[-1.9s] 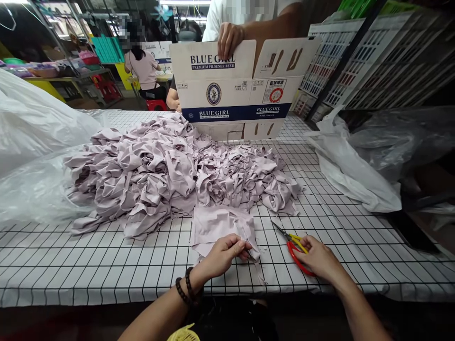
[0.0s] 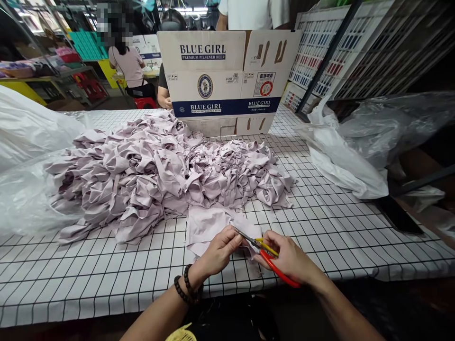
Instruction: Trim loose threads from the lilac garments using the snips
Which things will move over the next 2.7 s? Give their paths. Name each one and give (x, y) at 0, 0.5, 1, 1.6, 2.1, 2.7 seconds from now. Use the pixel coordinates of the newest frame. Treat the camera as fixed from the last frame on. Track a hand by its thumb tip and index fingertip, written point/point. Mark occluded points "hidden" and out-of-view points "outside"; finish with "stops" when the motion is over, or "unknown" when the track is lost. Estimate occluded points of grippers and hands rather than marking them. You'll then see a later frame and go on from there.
red and yellow snips: (264, 250) (264, 249) (265, 251) (265, 251) (265, 251) (301, 233)
left hand: (241, 237)/(248, 247) (241, 236)/(249, 246) (242, 236)/(248, 246) (242, 237)/(248, 248) (242, 238)/(249, 250) (240, 252)/(242, 271)
right hand: (256, 257)/(271, 251) (257, 257)/(272, 251) (257, 256)/(274, 251) (257, 254)/(276, 251) (260, 254)/(276, 251) (307, 235)/(315, 239)

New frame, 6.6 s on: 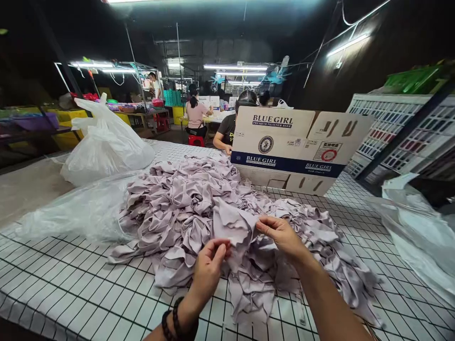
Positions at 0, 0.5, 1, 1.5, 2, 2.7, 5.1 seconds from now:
lilac garment: (235, 230) (281, 276) (325, 326) outside outside (268, 305) (280, 317)
left hand: (227, 244)/(229, 243) (243, 257)/(233, 234) (270, 281)/(269, 297) (276, 306)/(282, 307) outside (283, 308)/(286, 313) (286, 307)/(290, 320)
right hand: (256, 224)/(256, 227) (324, 282)/(317, 272) (379, 317)/(369, 302) outside/(393, 324) (335, 267)/(332, 264) (269, 309)/(259, 284) unknown

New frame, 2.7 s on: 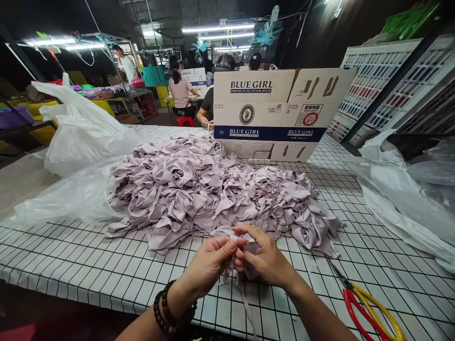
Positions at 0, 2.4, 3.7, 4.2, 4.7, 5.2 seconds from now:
red and yellow snips: (357, 301) hidden (270, 270) (269, 271) (269, 270) (276, 270)
lilac garment: (235, 246) (247, 254) (238, 253) stops
left hand: (241, 244)/(248, 250) (251, 247)/(256, 256) (250, 253)/(248, 264) stops

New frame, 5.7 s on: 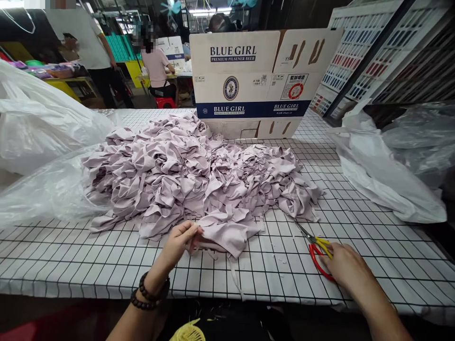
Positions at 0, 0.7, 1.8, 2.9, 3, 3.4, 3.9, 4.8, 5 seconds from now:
red and yellow snips: (288, 246) (332, 261) (332, 261) (332, 261) (332, 261) (320, 250) (336, 272) (268, 244) (268, 245)
lilac garment: (226, 233) (207, 226) (213, 238) (214, 232) (214, 233) (211, 234) stops
left hand: (201, 226)/(203, 234) (178, 180)/(185, 185) (257, 225)/(270, 248) (241, 233)/(246, 244) (241, 231)/(246, 241) (244, 225)/(246, 234) (248, 225)/(253, 232) (244, 232)/(244, 243) (247, 231)/(245, 242)

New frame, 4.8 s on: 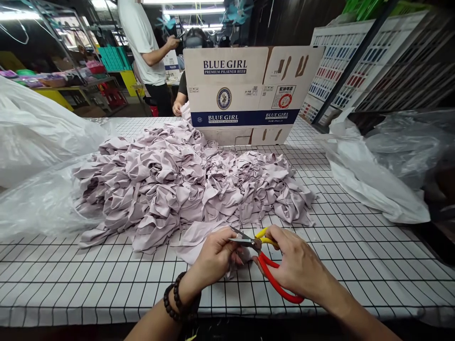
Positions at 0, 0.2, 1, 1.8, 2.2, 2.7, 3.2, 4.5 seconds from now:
red and yellow snips: (264, 254) (265, 254) (260, 254) (261, 257) (261, 257) (262, 260) (312, 256) (321, 270)
lilac garment: (206, 242) (206, 242) (203, 241) (202, 242) (202, 243) (203, 244) (206, 247) (231, 247)
left hand: (241, 241)/(241, 252) (243, 240)/(242, 251) (239, 240)/(240, 251) (241, 242)/(241, 253) (240, 242)/(240, 254) (243, 243)/(245, 255) (246, 245)/(253, 253) (199, 234)/(200, 234)
right hand: (260, 254)/(266, 246) (259, 254)/(269, 248) (258, 254)/(265, 248) (257, 255)/(271, 254) (258, 254)/(273, 256) (259, 254)/(276, 256) (312, 257)/(324, 261) (262, 223)/(263, 222)

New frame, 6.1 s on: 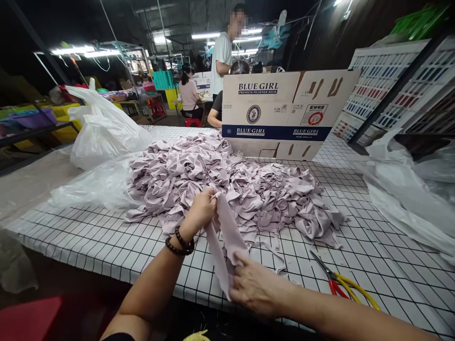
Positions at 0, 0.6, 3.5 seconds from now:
lilac garment: (226, 242) (236, 247) (274, 218)
left hand: (212, 199)/(220, 199) (219, 218)/(220, 225) (251, 215)/(248, 209)

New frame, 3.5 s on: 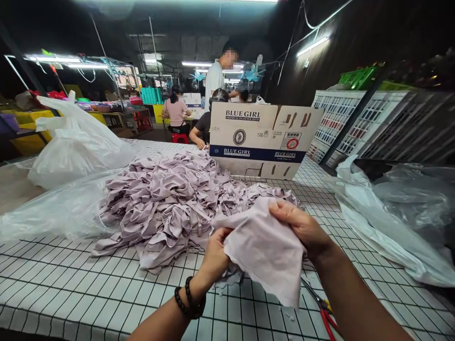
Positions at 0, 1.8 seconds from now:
lilac garment: (264, 248) (281, 260)
left hand: (241, 243)/(237, 236) (284, 209)/(293, 229)
right hand: (269, 208)/(260, 208) (249, 208)/(257, 213)

